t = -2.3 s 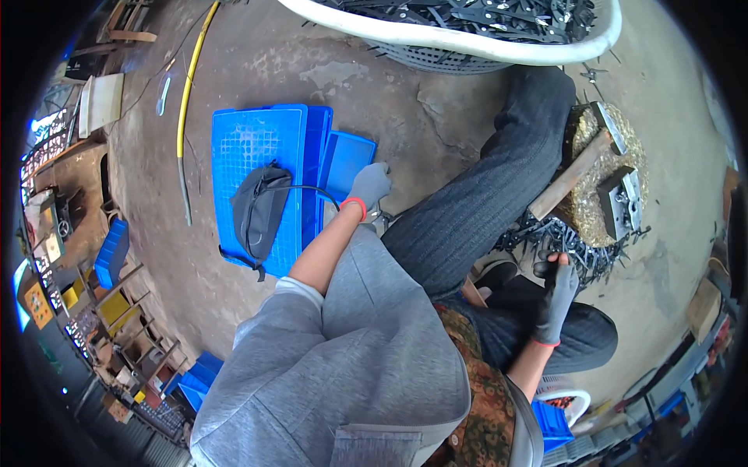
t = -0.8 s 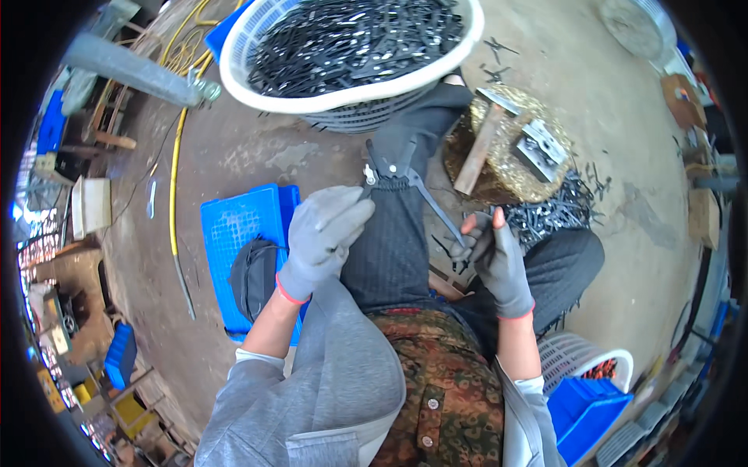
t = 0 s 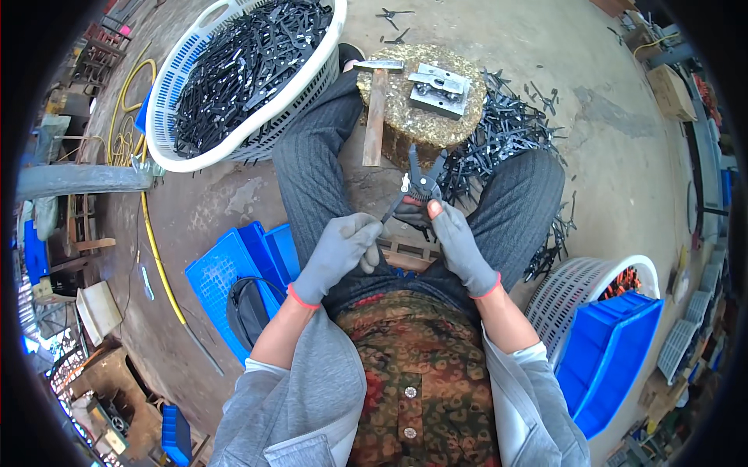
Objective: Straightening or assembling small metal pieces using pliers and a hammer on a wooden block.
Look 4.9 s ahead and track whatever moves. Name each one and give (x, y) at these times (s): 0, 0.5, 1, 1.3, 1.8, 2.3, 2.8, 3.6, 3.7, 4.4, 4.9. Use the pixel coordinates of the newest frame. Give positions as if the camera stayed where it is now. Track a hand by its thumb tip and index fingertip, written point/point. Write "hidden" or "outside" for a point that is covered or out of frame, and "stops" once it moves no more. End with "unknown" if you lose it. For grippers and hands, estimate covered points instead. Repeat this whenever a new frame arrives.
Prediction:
black wire stripper pliers: (422, 184) (452, 181) (423, 201) (417, 201) (419, 188) (501, 37) (473, 101) (273, 87) hidden hidden hidden
left hand: (377, 220)/(383, 236) (372, 205)/(382, 211) (403, 207)/(419, 214) (402, 206)/(412, 224) (399, 198)/(416, 206) (380, 190)/(401, 190) (380, 179)/(401, 180) (259, 96)/(278, 93) (241, 86)/(249, 83) (393, 186)/(399, 173) (394, 207)/(398, 199)
right hand: (432, 199)/(406, 202) (452, 192)/(420, 199) (426, 217)/(414, 242) (417, 220)/(408, 244) (418, 209)/(412, 233) (486, 59)/(481, 79) (476, 124)/(472, 150) (471, 174)/(447, 180) (474, 177)/(448, 182) (567, 185)/(559, 181) (502, 141)/(502, 136)

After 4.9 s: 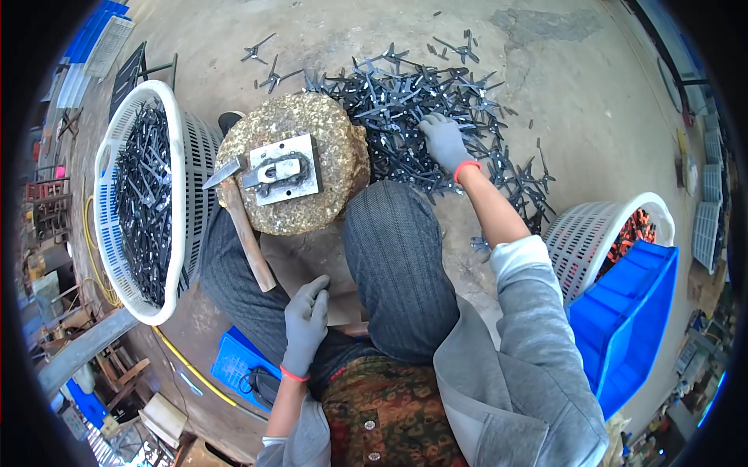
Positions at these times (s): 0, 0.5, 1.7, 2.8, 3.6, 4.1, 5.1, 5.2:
black wire stripper pliers: hidden (462, 169) (363, 307) (321, 323) (310, 213) (323, 143) hidden hidden
left hand: (321, 295)/(322, 281) (323, 293)/(323, 277) (328, 360)/(356, 367) (315, 347)/(330, 324) (281, 322)/(306, 297) (284, 311)/(308, 291) (152, 274)/(150, 255) (152, 275)/(150, 253)
right hand: (425, 133)/(423, 127) (460, 177)/(465, 178) (383, 331)/(326, 328) (328, 347)/(337, 359) (318, 238)/(330, 256) (331, 164)/(357, 168) (526, 179)/(506, 173) (515, 182)/(501, 181)

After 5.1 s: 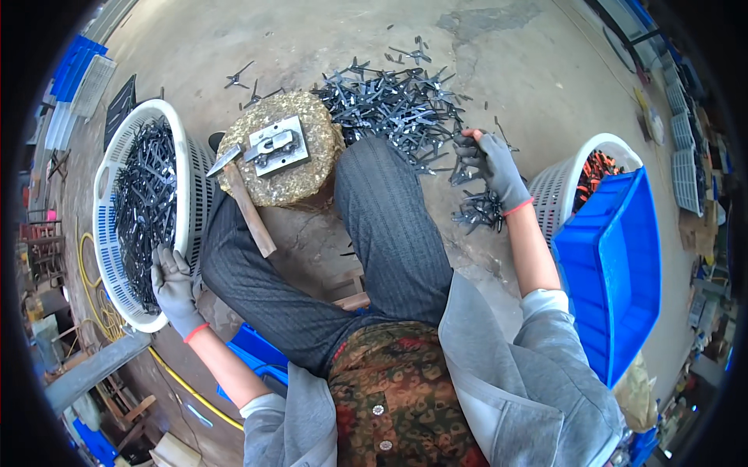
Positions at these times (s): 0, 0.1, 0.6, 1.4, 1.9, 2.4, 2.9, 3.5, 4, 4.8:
black wire stripper pliers: hidden hidden hidden (440, 164) (318, 209) (326, 236) (265, 273) (313, 257) (330, 253) (285, 258)
left hand: (155, 269)/(154, 249) (155, 266)/(154, 244) (192, 265)/(201, 246) (370, 259)/(368, 229) (308, 274)/(329, 269) (299, 292)/(314, 292) (255, 266)/(274, 255) (311, 255)/(318, 249) (331, 249)/(336, 247) (260, 245)/(290, 228)
right hand: (477, 131)/(461, 133) (475, 146)/(464, 149) (437, 174)/(438, 169) (426, 194)/(425, 193) (361, 233)/(341, 223) (359, 260)/(347, 263) (448, 173)/(436, 172) (456, 150)/(455, 150) (444, 144)/(448, 144) (458, 170)/(452, 164)

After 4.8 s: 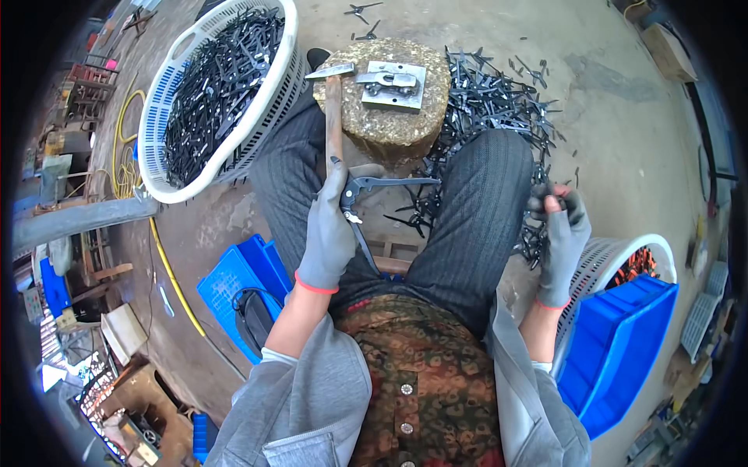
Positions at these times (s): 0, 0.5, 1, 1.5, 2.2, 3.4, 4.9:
black wire stripper pliers: (353, 190) (355, 219) (370, 226) (373, 232) (415, 201) (432, 192) (359, 237)
small black coil spring: (549, 196) (384, 234) (381, 237) (380, 244) (415, 212) (429, 205) hidden
left hand: (336, 165)/(371, 164) (332, 192)/(381, 184) (351, 203)/(394, 192) (353, 209)/(397, 199) (388, 221)/(392, 191) (353, 233)/(368, 236) (311, 175)/(360, 180)
right hand: (549, 196)/(545, 188) (389, 241)/(389, 227) (390, 233)/(383, 227) (381, 241)/(374, 229) (437, 208)/(450, 243) (422, 207)/(395, 217) (364, 249)/(368, 257)

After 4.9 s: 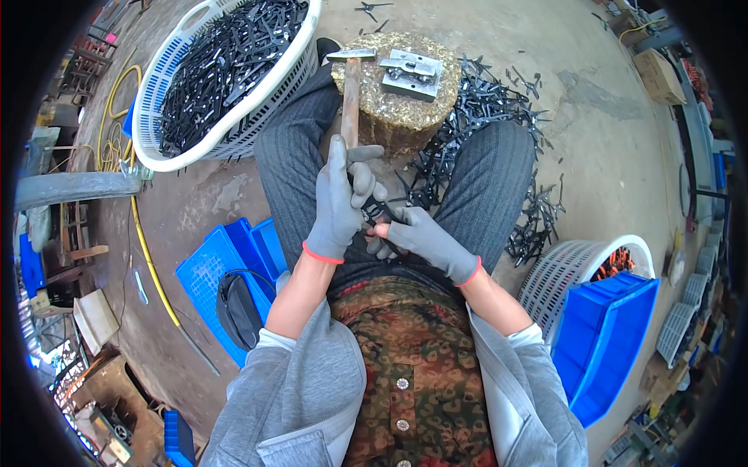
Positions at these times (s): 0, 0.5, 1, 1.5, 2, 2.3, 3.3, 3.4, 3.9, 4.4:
black wire stripper pliers: (373, 208) (431, 88) (445, 77) (418, 124) (232, 84) hidden hidden hidden hidden hidden
black wire stripper pliers: hidden hidden hidden hidden hidden hidden (542, 174) (555, 177) (433, 222) (365, 147)
left hand: (336, 139)/(379, 153) (314, 133)/(342, 124) (332, 152)/(357, 145) (352, 118)/(382, 120) (220, 102)/(238, 83) (254, 107)/(273, 89) (356, 115)/(377, 117) (373, 122)/(396, 124) (450, 199)/(455, 205) (344, 119)/(375, 115)
right hand: (376, 221)/(375, 232) (431, 110)/(430, 123) (450, 97)/(459, 113) (422, 152)/(421, 173) (531, 156)/(522, 149) (537, 180)/(534, 182) (544, 196)/(532, 200) (559, 202)/(544, 207) (467, 269)/(458, 281) (543, 198)/(535, 195)

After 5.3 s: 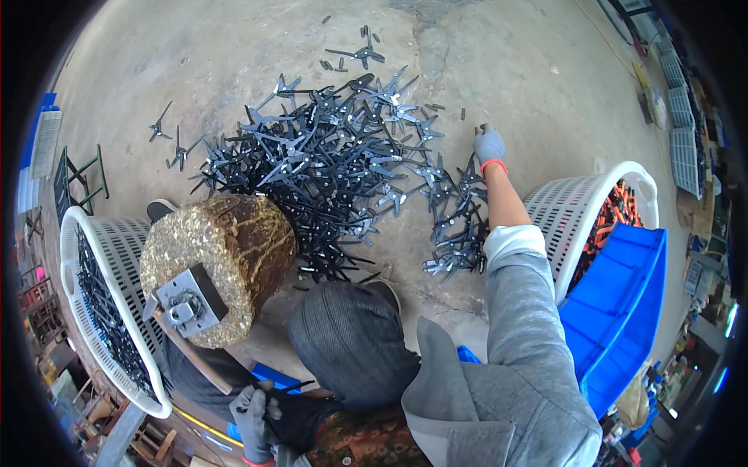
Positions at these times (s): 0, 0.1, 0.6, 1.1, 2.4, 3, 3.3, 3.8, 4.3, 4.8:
black wire stripper pliers: (267, 392) (276, 391) (266, 399) (202, 433) (237, 461) (230, 454) (232, 451) (241, 458) outside (245, 456)
small black coil spring: hidden hidden hidden (346, 431) (284, 457) (258, 442) (257, 445) (260, 441) (266, 452) (260, 460)
left hand: (257, 389)/(267, 386) (268, 386)/(278, 386) (265, 394)/(273, 393) (182, 435)/(190, 412) outside/(211, 430) (204, 455)/(212, 439) (210, 453)/(221, 436) (214, 459)/(235, 442) outside/(253, 454) (219, 454)/(245, 444)
right hand: (478, 130)/(482, 127) (478, 129)/(482, 126) (435, 160)/(433, 159) (347, 441)/(336, 415) (288, 458)/(284, 457) (260, 443)/(257, 437) (257, 446)/(253, 439) (260, 442)/(255, 434) (264, 454)/(259, 444) (271, 455)/(257, 439)

